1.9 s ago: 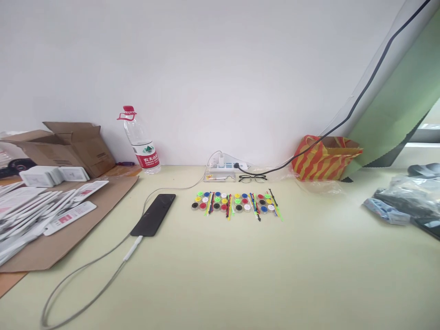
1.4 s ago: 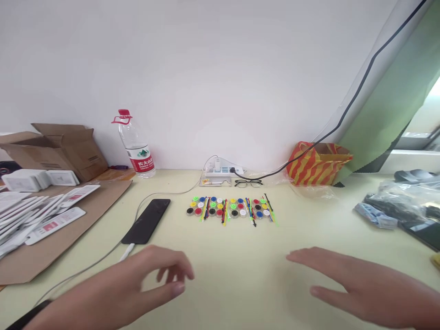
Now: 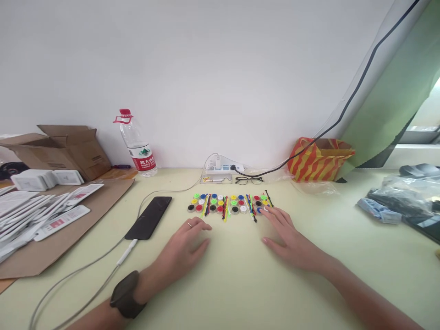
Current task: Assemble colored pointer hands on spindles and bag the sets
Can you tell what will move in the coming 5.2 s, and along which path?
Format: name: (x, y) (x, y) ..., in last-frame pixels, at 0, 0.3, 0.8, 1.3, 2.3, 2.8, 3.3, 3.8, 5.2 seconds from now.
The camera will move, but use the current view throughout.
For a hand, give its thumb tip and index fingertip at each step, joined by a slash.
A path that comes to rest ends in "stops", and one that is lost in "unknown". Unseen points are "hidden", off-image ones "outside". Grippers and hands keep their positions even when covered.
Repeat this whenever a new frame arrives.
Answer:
green round spindle base: (263, 197) (263, 197) (263, 197) (263, 197) hidden hidden (241, 246) (240, 246) (238, 240)
green pointer hand: hidden hidden hidden hidden hidden hidden (275, 213) (276, 213) (245, 234)
left hand: (205, 240)/(210, 233) (202, 234)/(208, 217) (200, 229)/(204, 213) (223, 233)/(225, 232) (228, 248)/(225, 252) (232, 250)/(231, 241) (241, 264)/(253, 244) (239, 256)/(246, 248) (240, 251)/(241, 227)
right hand: (267, 239)/(260, 212) (268, 240)/(260, 213) (265, 243)/(255, 220) (261, 226)/(258, 224) (264, 209)/(260, 199) (261, 223)/(254, 219) (274, 211)/(276, 215) (277, 212)/(277, 215) (259, 236)/(249, 230)

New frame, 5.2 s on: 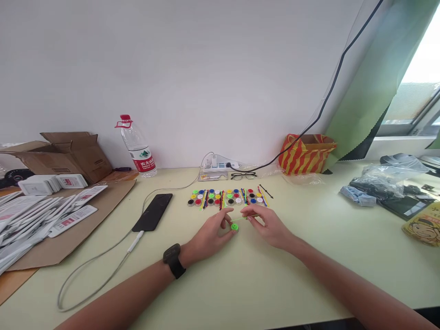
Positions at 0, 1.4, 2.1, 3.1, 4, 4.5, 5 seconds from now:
left hand: (235, 232)/(236, 214) (233, 223)/(236, 226) (234, 224)/(239, 226) (231, 230)/(239, 221) (231, 227)/(238, 223) (229, 222)/(233, 216) (214, 221)/(208, 225)
right hand: (250, 218)/(242, 215) (244, 222)/(236, 229) (243, 222)/(238, 224) (244, 219)/(241, 220) (249, 218)/(248, 216) (252, 216)/(248, 218) (274, 197)/(266, 192)

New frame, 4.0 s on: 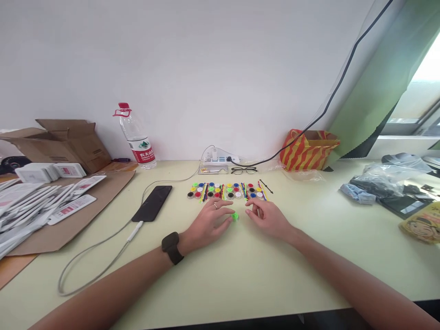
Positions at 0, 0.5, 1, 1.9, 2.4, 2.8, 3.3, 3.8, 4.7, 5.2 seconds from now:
green pointer hand: (236, 216) (236, 216) (236, 216) (236, 216) (236, 216) (236, 216) (236, 216) (236, 216) (245, 222) (268, 224)
black round spindle base: (252, 190) (252, 190) (252, 190) (252, 190) (252, 190) (252, 190) (252, 190) (255, 194) (238, 240) (237, 236)
black pointer hand: (266, 186) (266, 186) (265, 185) (261, 190) (259, 193) (260, 193) (260, 189) (259, 191) (241, 212) (259, 211)
left hand: (230, 220)/(237, 216) (228, 215)/(233, 209) (213, 213)/(207, 217) (219, 214)/(211, 220) (219, 214)/(211, 221) (220, 214)/(211, 221) (219, 215)/(210, 220) (223, 223)/(215, 227) (223, 230)/(236, 226) (238, 243)/(240, 237)
right hand: (249, 212)/(248, 209) (252, 210)/(247, 212) (274, 193)/(266, 187) (266, 192)/(262, 191) (267, 197)/(263, 198) (267, 197)/(265, 199) (266, 192)/(262, 193) (266, 196)/(264, 197) (251, 216)/(241, 217) (266, 207)/(268, 212)

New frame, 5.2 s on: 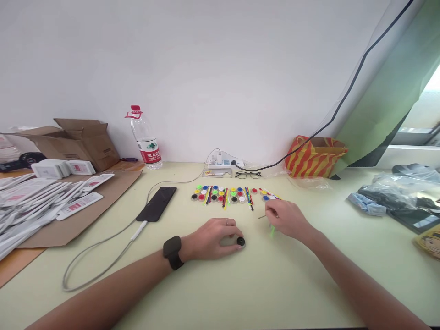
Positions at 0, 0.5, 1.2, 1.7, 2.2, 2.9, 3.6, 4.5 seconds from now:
green pointer hand: (272, 230) (282, 227) (282, 227) (282, 227) hidden hidden hidden hidden
black round spindle base: (241, 241) (234, 228) (236, 222) (235, 219) (236, 220) (236, 220) (236, 221) (237, 217)
black pointer hand: (263, 216) (238, 218) (238, 222) (241, 220) (243, 218) (241, 219) (240, 220) (239, 216)
left hand: (241, 249)/(244, 242) (239, 235)/(239, 226) (241, 229)/(245, 224) (239, 222)/(242, 220) (236, 215)/(241, 219) (237, 216)/(241, 221) (238, 221)/(237, 223) (238, 220)/(238, 216)
right hand: (270, 213)/(272, 218) (245, 218)/(244, 224) (247, 224)/(238, 227) (248, 224)/(235, 228) (247, 220)/(241, 221) (248, 222)/(241, 226) (245, 218)/(241, 220) (258, 208)/(251, 211)

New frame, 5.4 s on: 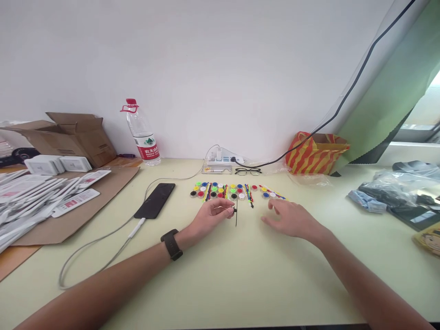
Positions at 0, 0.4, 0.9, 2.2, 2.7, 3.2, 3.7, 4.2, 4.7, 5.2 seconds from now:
black pointer hand: (236, 213) (234, 207) (237, 207) (234, 203) (236, 208) (239, 214) stops
right hand: (265, 218)/(271, 214) (250, 223)/(249, 222) (252, 212)/(257, 184) (268, 192)/(263, 199) (254, 212)/(250, 195) (257, 217)/(248, 197) (264, 201)/(258, 202) (260, 205)/(257, 211) (258, 207)/(257, 213) (254, 224)/(248, 211)

